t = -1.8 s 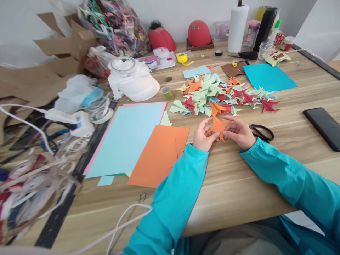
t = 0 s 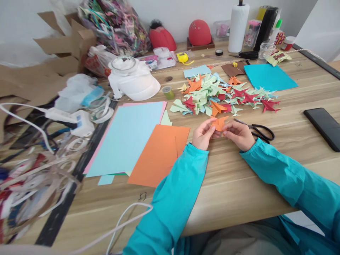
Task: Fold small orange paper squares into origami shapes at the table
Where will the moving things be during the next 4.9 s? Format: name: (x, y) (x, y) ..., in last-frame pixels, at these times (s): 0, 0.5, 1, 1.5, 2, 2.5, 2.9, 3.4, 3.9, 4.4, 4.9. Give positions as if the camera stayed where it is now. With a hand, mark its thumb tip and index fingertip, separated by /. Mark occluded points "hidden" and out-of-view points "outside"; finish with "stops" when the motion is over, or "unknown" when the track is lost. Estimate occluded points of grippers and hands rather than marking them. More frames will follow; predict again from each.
left hand: (218, 126)/(216, 120) (219, 129)/(220, 126) (223, 130)/(221, 129) (224, 132)/(222, 130) (225, 131)/(219, 130) (225, 131)/(219, 130) (221, 129)/(219, 128) (225, 132)/(219, 129) (226, 132)/(220, 129) (226, 135)/(220, 129) (223, 134)/(219, 127)

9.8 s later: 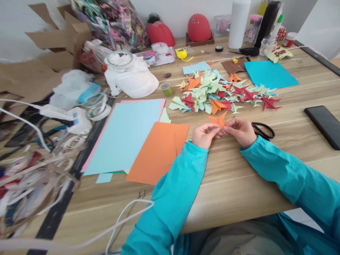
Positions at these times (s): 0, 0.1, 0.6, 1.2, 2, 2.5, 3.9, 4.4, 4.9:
small orange origami figure: (219, 121) (219, 121) (220, 122) (219, 123) (218, 124) (218, 123) (216, 126) (219, 123) (218, 129)
left hand: (223, 129)/(219, 127) (223, 129)/(219, 127) (223, 130)/(219, 127) (218, 127)/(214, 125) (224, 130)/(214, 120) (222, 129)/(214, 119) (223, 130)/(213, 119) (218, 126)/(213, 112) (221, 127)/(215, 113)

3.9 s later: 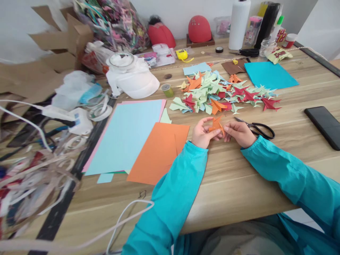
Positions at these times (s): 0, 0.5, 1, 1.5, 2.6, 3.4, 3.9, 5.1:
small orange origami figure: (217, 126) (219, 124) (218, 129) (223, 131) (220, 130) (221, 128) (222, 130) (218, 124)
left hand: (223, 130)/(213, 119) (219, 127)/(214, 112) (222, 127)/(215, 113) (223, 129)/(223, 125) (224, 135)/(225, 124) (226, 136)/(224, 123) (221, 136)/(227, 126) (225, 130)/(222, 126)
right hand: (223, 129)/(224, 133) (226, 126)/(227, 131) (223, 129)/(225, 129) (226, 124)/(227, 125) (226, 125)/(229, 123) (235, 116)/(232, 118) (228, 122)/(229, 123) (223, 131)/(223, 126)

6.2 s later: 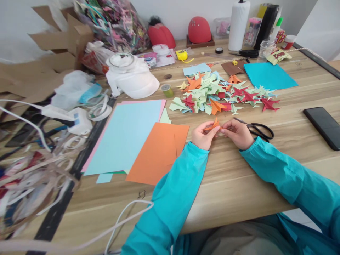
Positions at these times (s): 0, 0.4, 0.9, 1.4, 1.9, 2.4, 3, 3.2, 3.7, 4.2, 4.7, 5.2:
left hand: (222, 127)/(216, 122) (222, 127)/(216, 123) (222, 127)/(216, 123) (221, 127)/(216, 123) (219, 125)/(213, 122) (219, 125)/(213, 123) (219, 125)/(215, 123) (221, 127)/(217, 124) (223, 130)/(219, 125) (223, 130)/(218, 124) (221, 126)/(219, 124) (209, 118)/(213, 116)
right hand: (219, 131)/(223, 130) (219, 133)/(223, 132) (219, 133)/(223, 132) (219, 134)/(223, 133) (222, 128)/(222, 131) (222, 128)/(223, 135) (220, 131)/(222, 131) (220, 132)/(223, 132) (221, 131)/(224, 133) (223, 129)/(225, 128) (223, 127)/(227, 127) (224, 126)/(228, 126)

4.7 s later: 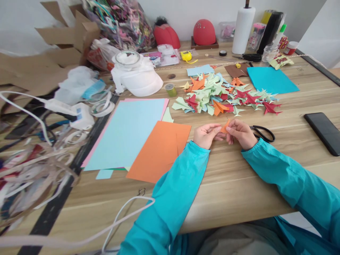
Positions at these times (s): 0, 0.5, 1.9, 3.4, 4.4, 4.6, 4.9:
left hand: (224, 127)/(221, 125) (212, 119)/(215, 117) (222, 128)/(218, 124) (224, 130)/(221, 125) (222, 129)/(218, 123) (224, 130)/(218, 122) (223, 129)/(217, 126)
right hand: (226, 128)/(229, 129) (226, 127)/(230, 127) (224, 134)/(226, 130) (228, 127)/(226, 132) (227, 127)/(224, 132) (224, 132)/(223, 132) (227, 128)/(222, 130)

